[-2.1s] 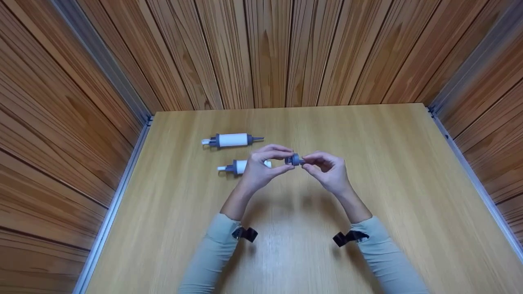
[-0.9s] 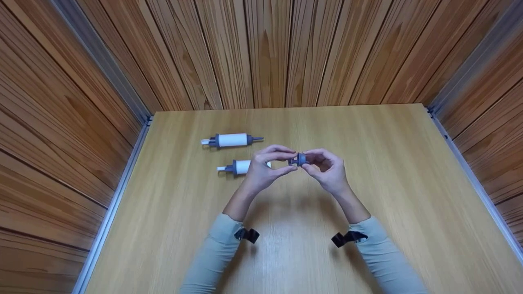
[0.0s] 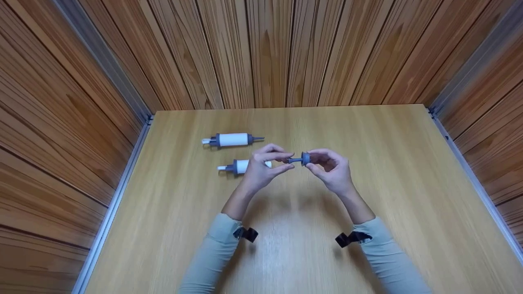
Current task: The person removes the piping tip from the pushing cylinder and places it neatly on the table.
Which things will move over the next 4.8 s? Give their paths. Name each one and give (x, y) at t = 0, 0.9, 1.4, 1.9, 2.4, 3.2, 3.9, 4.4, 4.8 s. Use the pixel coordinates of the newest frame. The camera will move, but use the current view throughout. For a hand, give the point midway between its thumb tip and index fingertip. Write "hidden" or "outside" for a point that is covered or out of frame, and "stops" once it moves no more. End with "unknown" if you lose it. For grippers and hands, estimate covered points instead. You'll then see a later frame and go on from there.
gray piping tip: (295, 160) (300, 157) (309, 153) (311, 147) (309, 146) (313, 158) (310, 163) stops
gray screw ring: (306, 158) (321, 157) (332, 156) (342, 151) (348, 150) (348, 158) (347, 161) stops
left hand: (297, 161) (301, 159) (309, 153) (312, 148) (311, 146) (314, 158) (312, 164) stops
right hand: (311, 160) (327, 158) (339, 157) (349, 153) (354, 152) (354, 159) (355, 162) (351, 162) (349, 163)

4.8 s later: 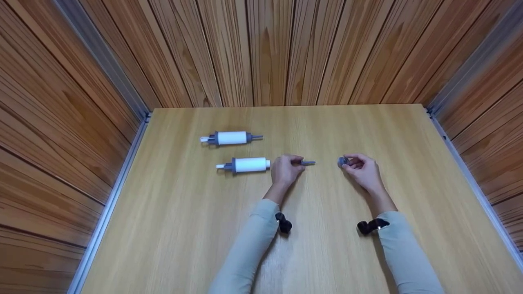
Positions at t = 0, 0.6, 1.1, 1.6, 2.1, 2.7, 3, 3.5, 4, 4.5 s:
left hand: (308, 163) (307, 163) (308, 161) (307, 146) (290, 133) (260, 127) (251, 130) (242, 137) (238, 141) (231, 145)
right hand: (348, 162) (348, 163) (349, 162) (349, 162) (349, 162) (351, 161) (352, 159) (357, 153) (353, 147) (349, 147)

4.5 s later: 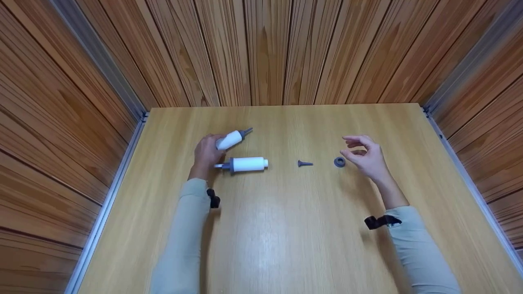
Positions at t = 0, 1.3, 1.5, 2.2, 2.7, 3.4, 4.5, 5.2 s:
white icing syringe cylinder: (228, 141) (227, 137) (227, 135) (234, 139) (244, 142) (258, 148) (277, 153) (282, 158)
gray piping nozzle with screw collar: (245, 132) (244, 127) (245, 125) (254, 130) (267, 136) (284, 144) (307, 151) (312, 158)
left hand: (229, 144) (228, 140) (228, 138) (235, 141) (245, 144) (259, 150) (277, 156) (282, 160)
right hand: (347, 146) (334, 144) (333, 145) (328, 147) (326, 148) (320, 151) (311, 154) (311, 159)

